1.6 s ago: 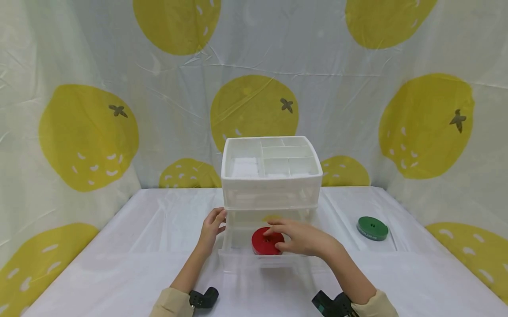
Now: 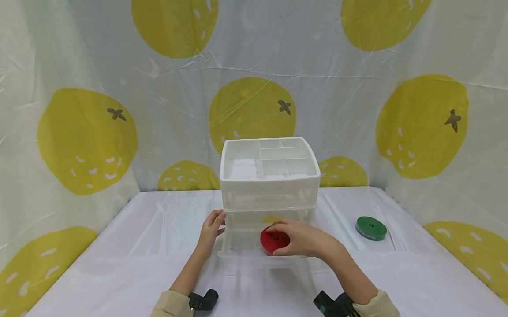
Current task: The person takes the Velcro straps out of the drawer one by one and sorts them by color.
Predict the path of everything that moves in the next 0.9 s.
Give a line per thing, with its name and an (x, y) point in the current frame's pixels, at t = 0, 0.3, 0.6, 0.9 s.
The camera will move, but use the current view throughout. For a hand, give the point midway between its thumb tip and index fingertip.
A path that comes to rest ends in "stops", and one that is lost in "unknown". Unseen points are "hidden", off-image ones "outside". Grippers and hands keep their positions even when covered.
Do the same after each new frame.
red Velcro strap roll: (275, 240) (281, 236) (289, 231) (298, 226)
right hand: (276, 246) (281, 241) (289, 236) (298, 229)

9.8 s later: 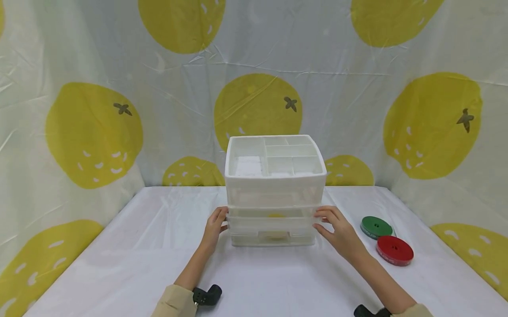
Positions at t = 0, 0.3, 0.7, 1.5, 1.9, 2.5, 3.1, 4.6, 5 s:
right hand: (319, 223) (320, 222) (320, 219) (322, 215) (311, 215) (281, 232) stops

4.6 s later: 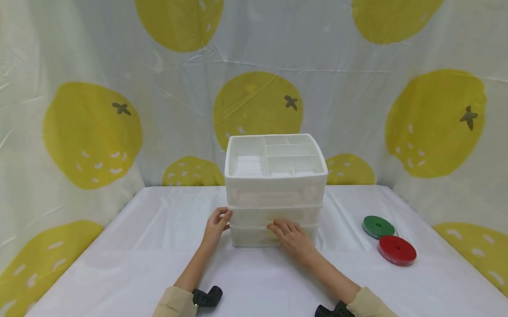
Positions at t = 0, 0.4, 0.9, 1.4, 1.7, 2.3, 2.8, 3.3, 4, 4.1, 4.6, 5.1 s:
yellow Velcro strap roll: hidden (273, 239) (273, 239) (273, 239) (273, 239) (273, 239) (273, 239) (273, 239) (273, 239) (273, 239) (277, 260) (277, 259)
clear plastic drawer: (275, 237) (274, 238) (275, 241) (276, 247) (275, 250) (278, 257) (279, 263) stops
right hand: (280, 232) (282, 234) (283, 242) (284, 251) (285, 255) (287, 270) (286, 282) (285, 280) (284, 259) (283, 259) (280, 261) (281, 264)

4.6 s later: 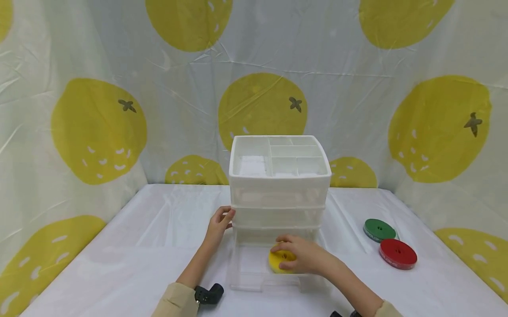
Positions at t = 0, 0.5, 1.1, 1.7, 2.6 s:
yellow Velcro strap roll: (283, 260) (282, 258) (290, 253) (303, 249) (329, 246)
right hand: (281, 261) (282, 264) (288, 258) (302, 254) (328, 253)

